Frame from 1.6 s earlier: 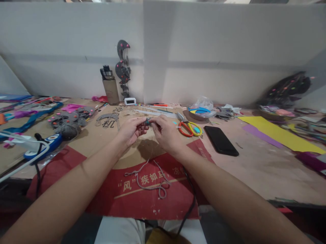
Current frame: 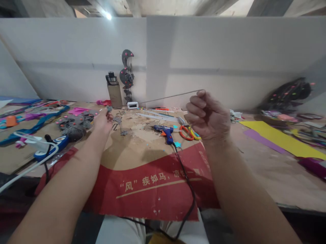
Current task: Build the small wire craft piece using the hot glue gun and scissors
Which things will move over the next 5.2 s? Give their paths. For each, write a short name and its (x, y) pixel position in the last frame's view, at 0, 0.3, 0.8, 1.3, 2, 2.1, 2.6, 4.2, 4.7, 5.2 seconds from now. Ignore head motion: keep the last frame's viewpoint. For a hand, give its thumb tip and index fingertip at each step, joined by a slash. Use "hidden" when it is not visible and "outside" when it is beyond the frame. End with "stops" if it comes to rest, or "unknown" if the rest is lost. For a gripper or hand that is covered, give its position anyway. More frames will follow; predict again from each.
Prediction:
small yarn-wrapped teal craft piece: (110, 109) (101, 109) (133, 112) (151, 125) (152, 130) (152, 131) (146, 121) (125, 112) (66, 91) (90, 94)
long gray yarn strand: (171, 96) (179, 95) (146, 129) (144, 147) (139, 150) (140, 150) (155, 154) (151, 147) (132, 146) (120, 155)
left hand: (108, 110)/(105, 111) (101, 109)/(98, 110) (132, 111)/(131, 113) (151, 122)/(149, 125) (151, 125)/(151, 130) (152, 126)/(150, 131) (144, 119)/(143, 123) (122, 111)/(123, 111) (71, 93)/(73, 91) (88, 95)/(87, 90)
right hand: (205, 89)/(192, 97) (231, 85)/(206, 99) (153, 127)/(152, 128) (153, 122)/(153, 124) (153, 126)/(156, 129) (152, 125)/(155, 130) (146, 133)/(144, 138) (161, 128)/(163, 134) (138, 157)/(135, 153) (137, 156)/(137, 159)

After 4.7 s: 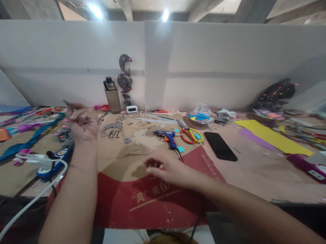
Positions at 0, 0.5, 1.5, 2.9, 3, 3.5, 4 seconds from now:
small yarn-wrapped teal craft piece: (68, 105) (93, 106) (96, 111) (99, 112) (100, 112) (113, 116) (86, 104)
long gray yarn strand: (139, 155) (128, 166) (137, 180) (129, 155) (128, 161) (127, 163) (119, 147)
left hand: (73, 106)/(76, 104) (91, 107)/(90, 102) (91, 111)/(95, 109) unknown
right hand: (148, 169)/(145, 164) (144, 165)/(144, 168) (149, 178)/(140, 176) (124, 145)/(126, 146) (135, 148)/(130, 142) (138, 153)/(140, 149) (111, 124)/(113, 127)

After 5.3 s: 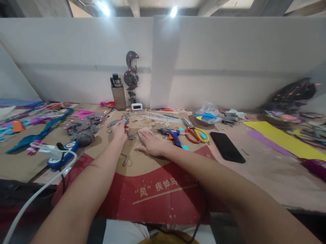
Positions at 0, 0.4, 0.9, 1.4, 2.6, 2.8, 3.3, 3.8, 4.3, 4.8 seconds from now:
small yarn-wrapped teal craft piece: (127, 121) (127, 121) (128, 120) (128, 121) (129, 121) (129, 122) (130, 122) (130, 122) (130, 122) (147, 121)
left hand: (126, 119)/(125, 122) (127, 119)/(125, 121) (127, 119)/(125, 121) (127, 119)/(126, 121) (129, 120)/(126, 122) (129, 120)/(127, 123) (130, 120)/(127, 123) (130, 120)/(127, 123) (131, 120)/(128, 123) (146, 119)/(145, 120)
right hand: (137, 150)/(138, 135) (153, 151)/(145, 148) (160, 207)/(142, 181) (145, 195)/(135, 173) (145, 157)/(144, 144) (141, 161)/(142, 147) (144, 144)/(143, 144) (137, 161)/(141, 165) (140, 196)/(131, 176) (160, 127)/(159, 124)

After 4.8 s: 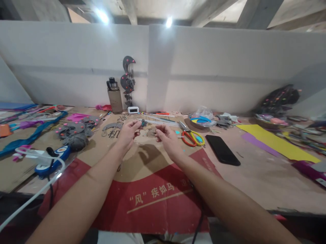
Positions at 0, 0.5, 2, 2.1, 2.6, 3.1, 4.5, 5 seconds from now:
small yarn-wrapped teal craft piece: (144, 123) (157, 129) (113, 113) (110, 113) (107, 117) (112, 115) (145, 121) (150, 125)
long gray yarn strand: (121, 163) (144, 145) (150, 144) (150, 146) (161, 162) (133, 187) (137, 181) (136, 181)
left hand: (143, 122)/(141, 123) (154, 127)/(154, 128) (111, 112)/(110, 112) (109, 113)/(108, 113) (105, 116)/(104, 118) (112, 113)/(110, 117) (144, 122)/(141, 124) (149, 125)/(147, 127)
right hand: (156, 129)/(156, 127) (153, 138)/(153, 135) (169, 133)/(162, 134) (172, 132)/(165, 133) (226, 142)/(212, 149) (209, 210)/(196, 210) (150, 142)/(154, 150) (164, 128)/(163, 129)

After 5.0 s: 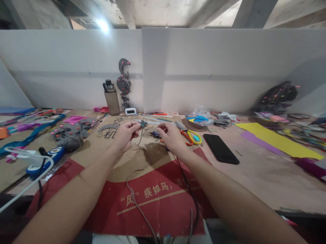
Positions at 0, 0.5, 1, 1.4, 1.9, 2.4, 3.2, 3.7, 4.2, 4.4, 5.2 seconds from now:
small yarn-wrapped teal craft piece: (144, 124) (138, 121) (135, 122) (135, 122) (138, 123) stops
blue hot glue gun: (159, 136) (164, 137) (168, 116) (157, 121) (155, 123) (156, 123) (156, 124) (156, 123) (156, 123) (156, 123) (165, 122)
left hand: (143, 124)/(141, 126) (137, 122)/(135, 123) (133, 122)/(131, 124) (134, 122)/(132, 124) (137, 123)/(135, 125) stops
right hand: (159, 128)/(158, 129) (163, 142)/(166, 140) (167, 127)/(166, 124) (154, 131)/(153, 128) (153, 133)/(152, 129) (153, 132)/(153, 128) (154, 132)/(153, 128) (154, 132)/(153, 128) (154, 133)/(153, 127) (154, 133)/(153, 127) (162, 124)/(160, 125)

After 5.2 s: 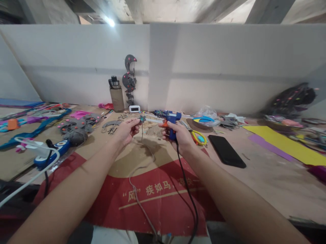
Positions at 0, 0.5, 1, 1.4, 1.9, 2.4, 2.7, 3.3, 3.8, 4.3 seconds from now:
small yarn-wrapped teal craft piece: (143, 119) (148, 122) (157, 128) (155, 132) (155, 132) (156, 131) (156, 131) (157, 130) (156, 129) (153, 128)
blue hot glue gun: (170, 119) (167, 136) (170, 147) (170, 147) (170, 147) (170, 147) (170, 147) (170, 147) hidden hidden
left hand: (141, 120)/(140, 121) (146, 123)/(144, 124) (155, 129)/(155, 129) (155, 129)/(154, 130) (155, 131)/(154, 132) (156, 129)/(155, 132) (156, 131)/(154, 132) (154, 128)/(156, 131) (155, 129)/(154, 131) (152, 128)/(150, 129)
right hand: (167, 122)/(164, 123) (164, 127)/(169, 133) (161, 128)/(160, 130) (158, 131)/(156, 134) (158, 131)/(158, 135) (159, 131)/(160, 134) (158, 131)/(159, 134) (160, 127)/(161, 132) (158, 128)/(159, 130) (157, 130)/(158, 132)

